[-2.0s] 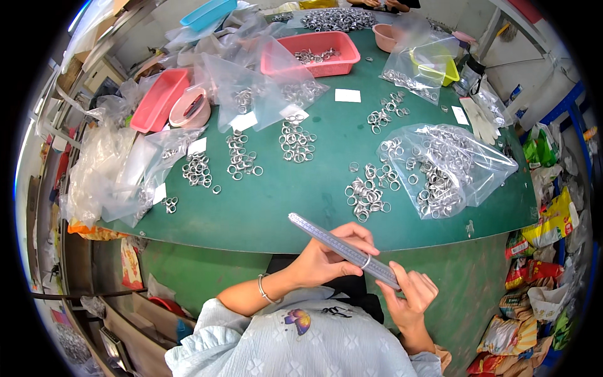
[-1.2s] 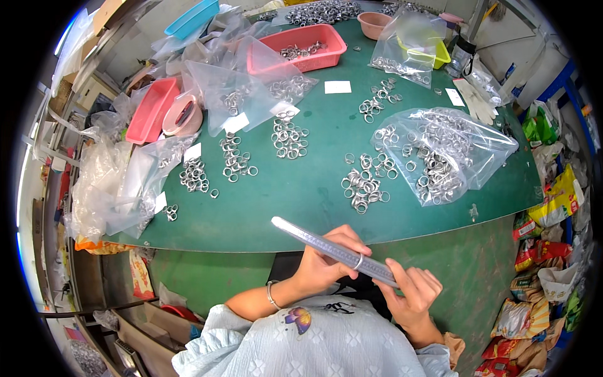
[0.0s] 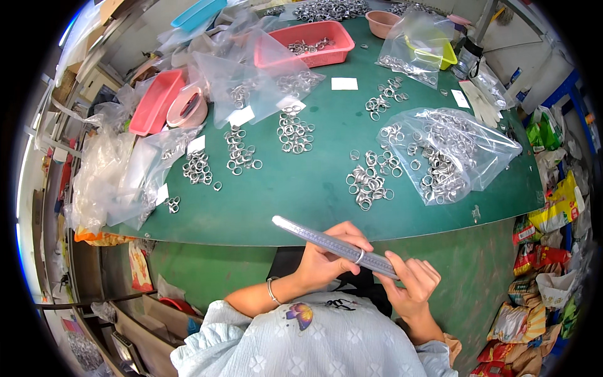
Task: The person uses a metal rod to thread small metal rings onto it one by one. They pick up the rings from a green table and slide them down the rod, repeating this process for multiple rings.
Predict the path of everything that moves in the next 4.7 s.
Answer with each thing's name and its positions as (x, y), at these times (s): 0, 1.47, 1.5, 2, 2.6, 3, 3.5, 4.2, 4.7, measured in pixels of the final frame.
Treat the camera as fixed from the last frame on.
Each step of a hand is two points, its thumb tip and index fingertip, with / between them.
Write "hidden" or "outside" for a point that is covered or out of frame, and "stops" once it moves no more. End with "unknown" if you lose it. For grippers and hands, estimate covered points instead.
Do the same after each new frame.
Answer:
tapered metal sizing rod: (335, 247) (376, 230) (378, 229) (385, 232) (391, 228) (406, 223) (383, 227) (358, 237) (352, 243)
silver ring: (360, 256) (322, 187) (325, 181) (265, 155) (250, 150) stops
silver ring: hidden hidden hidden hidden hidden (351, 152) (347, 194) (376, 247) (372, 253)
left hand: (364, 273)/(369, 249) (326, 195)/(323, 182) (327, 189)/(323, 175) (273, 160)/(264, 150) (305, 177)/(298, 162) (350, 157)/(353, 152) (348, 201)/(348, 180) (374, 261)/(380, 238) (370, 269)/(376, 245)
right hand: (376, 269)/(388, 252) (395, 256)/(403, 248) (395, 256)/(404, 248) (401, 258)/(408, 252) (403, 255)/(410, 249) (414, 255)/(422, 247) (399, 254)/(405, 244) (388, 267)/(401, 251) (386, 271)/(399, 255)

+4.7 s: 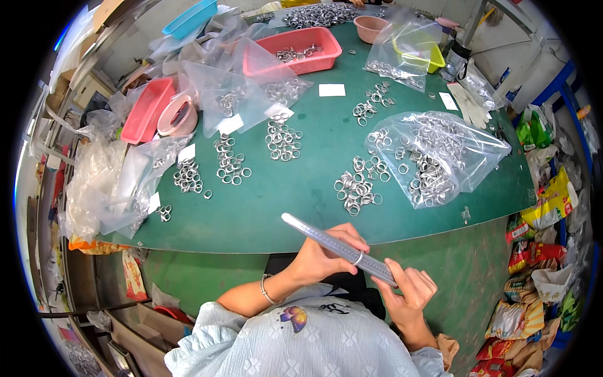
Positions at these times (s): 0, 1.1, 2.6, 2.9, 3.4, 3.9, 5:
tapered metal sizing rod: (340, 249) (340, 247) (364, 228) (412, 217) (414, 223) (375, 229) (346, 242)
silver ring: (359, 258) (350, 257) (249, 187) stops
silver ring: hidden hidden hidden hidden (351, 157) (330, 193) (363, 255)
left hand: (358, 274)/(364, 250) (354, 269)/(358, 248) (257, 190)/(249, 180) (305, 182)/(303, 167) (346, 157)/(348, 155) (331, 188)/(337, 181) (360, 267)/(371, 247)
right hand: (375, 275)/(388, 259) (372, 271)/(382, 255) (386, 251)/(392, 240) (419, 247)/(427, 238) (420, 253)/(428, 246) (391, 258)/(396, 247) (377, 272)/(389, 258)

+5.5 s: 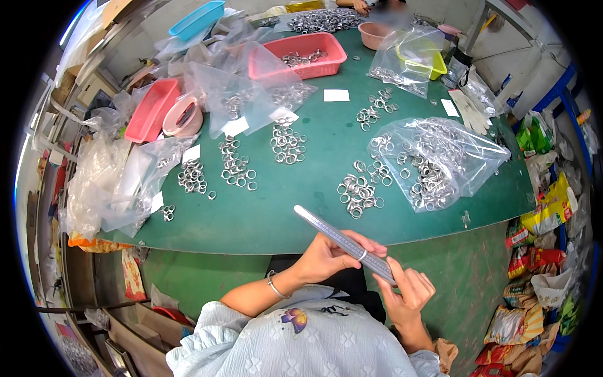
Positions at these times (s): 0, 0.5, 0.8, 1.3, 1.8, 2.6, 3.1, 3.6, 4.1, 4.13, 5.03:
tapered metal sizing rod: (346, 244) (347, 243) (356, 242) (373, 240) (368, 241) (404, 230) (403, 227) (385, 232) (380, 235) (379, 235) (364, 235)
silver ring: (363, 255) (363, 254) (338, 228) (289, 208) (268, 204) (253, 190) stops
silver ring: hidden hidden hidden hidden hidden (359, 165) (367, 176) (352, 190) (375, 229) (376, 230) (379, 259)
left hand: (362, 266)/(370, 249) (362, 265)/(371, 247) (342, 240)/(350, 225) (296, 212)/(297, 200) (273, 208)/(272, 197) (356, 164)/(354, 161) (358, 177)/(368, 174) (352, 186)/(360, 182) (366, 224)/(371, 199) (368, 230)/(373, 206) (374, 270)/(384, 252)
right hand: (378, 274)/(390, 258) (381, 271)/(391, 256) (386, 269)/(395, 255) (392, 267)/(403, 253) (387, 266)/(397, 253) (410, 260)/(420, 250) (409, 257)/(418, 248) (399, 261)/(406, 251) stops

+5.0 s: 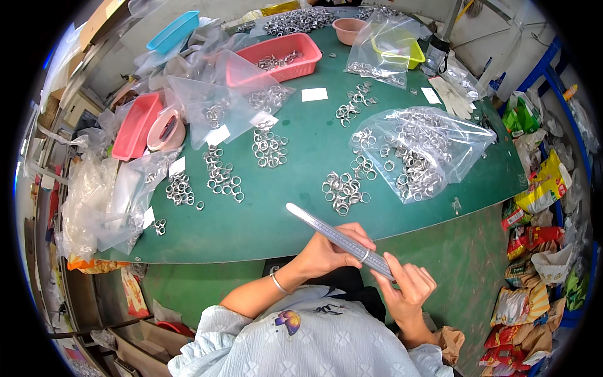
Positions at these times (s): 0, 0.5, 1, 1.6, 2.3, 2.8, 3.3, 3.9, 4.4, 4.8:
tapered metal sizing rod: (351, 232) (341, 233) (373, 226) (413, 227) (390, 236) (381, 240) (360, 244) (354, 245) stops
silver ring: (365, 255) (359, 246) (331, 138) (343, 127) stops
silver ring: hidden hidden hidden (386, 151) (354, 198) (362, 226) (374, 253) (370, 255) (369, 254) (365, 250)
left hand: (364, 267)/(372, 247) (356, 252)/(362, 235) (334, 146)/(332, 131) (385, 172)/(388, 159) (353, 192)/(361, 192) (361, 238)/(370, 221) (374, 267)/(380, 246) (369, 270)/(377, 248) (367, 268)/(375, 247) (366, 263)/(371, 243)

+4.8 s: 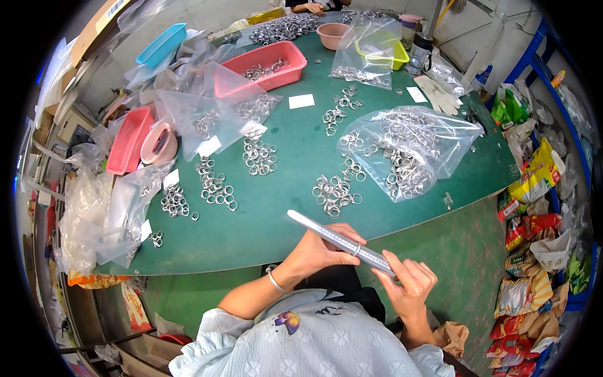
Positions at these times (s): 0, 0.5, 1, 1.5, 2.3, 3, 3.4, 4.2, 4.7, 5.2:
tapered metal sizing rod: (342, 243) (350, 236) (389, 221) (385, 221) (387, 216) (391, 210) (390, 205) (385, 200) stops
silver ring: (357, 250) (334, 230) (319, 199) (322, 206) (323, 138) (318, 135) (274, 154) hidden hidden hidden
left hand: (359, 262)/(363, 242) (337, 231)/(339, 218) (296, 192)/(322, 193) (301, 195)/(333, 199) (323, 135)/(321, 132) (323, 139)/(320, 133) (279, 161)/(278, 153) (320, 140)/(327, 143) (323, 129)/(322, 129) (331, 138)/(330, 128)
right hand: (378, 268)/(387, 253) (384, 266)/(394, 249) (397, 260)/(400, 246) (394, 259)/(396, 246) (397, 250)/(397, 242) (398, 245)/(398, 237) (397, 238)/(397, 231) (392, 233)/(392, 227) stops

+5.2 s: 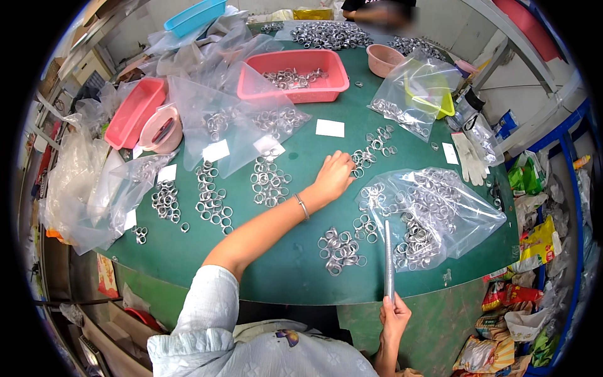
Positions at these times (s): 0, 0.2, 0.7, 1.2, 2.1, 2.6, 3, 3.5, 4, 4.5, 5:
tapered metal sizing rod: (389, 262) (388, 263) (384, 263) (383, 263) (380, 272) (365, 287) (363, 296) (351, 312) (343, 316) (333, 323) (335, 319)
silver ring: (355, 171) (353, 171) (361, 192) (350, 176) hidden hidden hidden hidden hidden hidden hidden
silver ring: hidden hidden hidden hidden (331, 228) (341, 253) (346, 277) (340, 305) (345, 323) (342, 336) (340, 332)
left hand: (352, 180)/(354, 168) (354, 175)/(355, 169) (363, 190)/(368, 194) (351, 176)/(350, 175) (332, 230)/(338, 228) (336, 251)/(346, 241) (341, 287)/(348, 263) (335, 316)/(348, 295) (338, 329)/(351, 315) (335, 345)/(350, 326) (335, 340)/(345, 320)
right hand: (385, 297)/(387, 288) (385, 297)/(386, 289) (381, 299)/(384, 289) (380, 299)/(382, 289) (378, 308)/(382, 297) (370, 320)/(376, 309) (370, 327)/(377, 315) (365, 341)/(379, 329) (362, 346)/(376, 335) stops

